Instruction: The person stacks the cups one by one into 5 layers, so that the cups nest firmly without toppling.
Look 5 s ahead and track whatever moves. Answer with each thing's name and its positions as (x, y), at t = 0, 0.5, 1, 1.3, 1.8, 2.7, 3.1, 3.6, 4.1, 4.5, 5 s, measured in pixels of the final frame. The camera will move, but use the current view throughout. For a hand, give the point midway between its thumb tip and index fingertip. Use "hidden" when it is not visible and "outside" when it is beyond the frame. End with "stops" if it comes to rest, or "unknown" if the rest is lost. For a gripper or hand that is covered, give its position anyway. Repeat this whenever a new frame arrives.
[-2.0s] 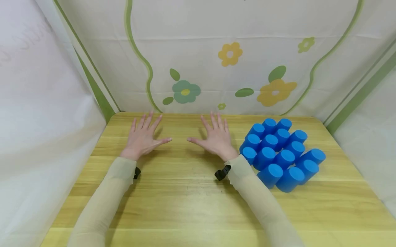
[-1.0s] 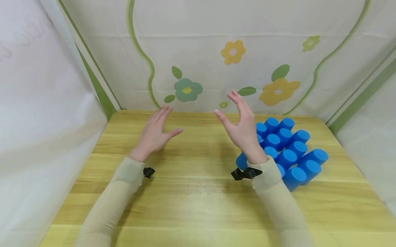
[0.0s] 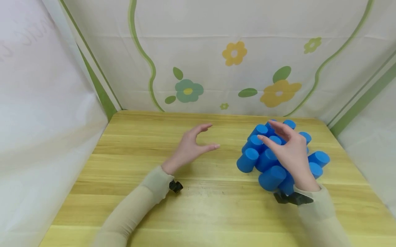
blue plastic cup: (247, 160) (247, 160) (247, 160) (249, 159) (237, 155) (173, 132) (151, 127) stops
blue plastic cup: (265, 160) (265, 160) (265, 160) (265, 160) (265, 160) (264, 161) (264, 161) (264, 161) (254, 155) (234, 155) (204, 156)
left hand: (217, 135) (237, 145) (252, 155) (255, 157) (242, 152) (172, 126) (147, 121) stops
right hand: (266, 129) (273, 148) (274, 150) (274, 150) (273, 153) (270, 154) (270, 155) (271, 154) (261, 149) (240, 150) (207, 152)

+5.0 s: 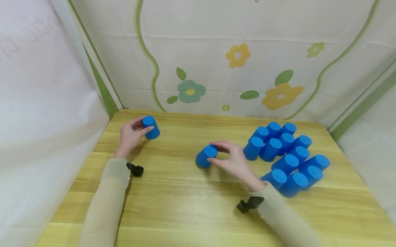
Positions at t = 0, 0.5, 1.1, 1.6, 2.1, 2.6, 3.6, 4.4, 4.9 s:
blue plastic cup: (206, 156) (183, 152) (172, 133) (166, 127) stops
left hand: (147, 122) (147, 122) (147, 122) (147, 122) (146, 122) (147, 122) (145, 121) (164, 119) (185, 124)
right hand: (209, 152) (183, 148) (170, 126) (164, 120) (164, 121) (165, 121) (184, 127) (223, 138) (250, 142)

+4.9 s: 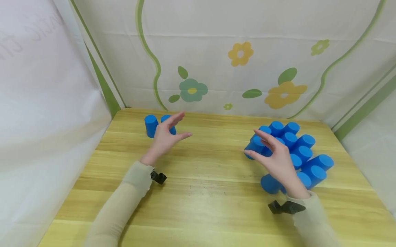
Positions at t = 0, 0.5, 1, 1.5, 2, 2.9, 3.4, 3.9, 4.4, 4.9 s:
blue plastic cup: (254, 147) (254, 147) (254, 147) (254, 147) (256, 147) (245, 144) (233, 134) (208, 125) (189, 115) (184, 123)
left hand: (187, 123) (217, 132) (248, 142) (259, 144) (261, 142) (248, 138) (234, 128) (205, 120) (187, 111) (185, 117)
right hand: (253, 141) (275, 156) (281, 171) (280, 174) (280, 176) (278, 177) stops

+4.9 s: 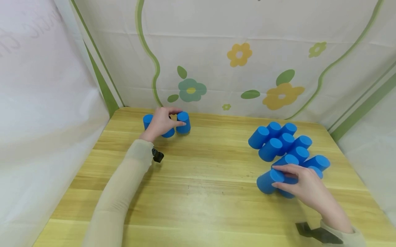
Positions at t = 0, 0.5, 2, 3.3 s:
blue plastic cup: (270, 181) (267, 175) (221, 136) (196, 127)
right hand: (274, 178) (272, 172) (225, 130) (195, 119)

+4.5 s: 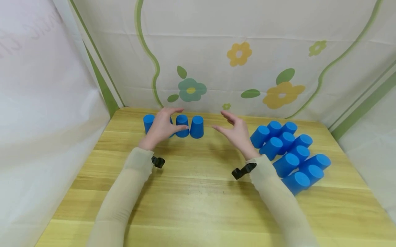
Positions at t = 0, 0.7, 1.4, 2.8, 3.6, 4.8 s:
blue plastic cup: (296, 183) (296, 183) (296, 183) (296, 183) (294, 181) (219, 120)
left hand: (186, 118) (205, 130) (236, 150) (299, 183) (300, 181) (222, 118)
right hand: (217, 118) (260, 126) (316, 131) (324, 160) stops

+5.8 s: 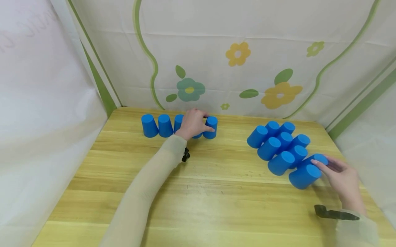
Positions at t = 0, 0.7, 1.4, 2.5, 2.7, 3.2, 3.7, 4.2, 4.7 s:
blue plastic cup: (281, 163) (281, 163) (281, 163) (287, 160) (281, 153) (254, 132) (206, 123) (165, 109) (153, 108)
left hand: (212, 123) (258, 138) (284, 164) (292, 159) (286, 150) (257, 128) (207, 120) (164, 105) (149, 103)

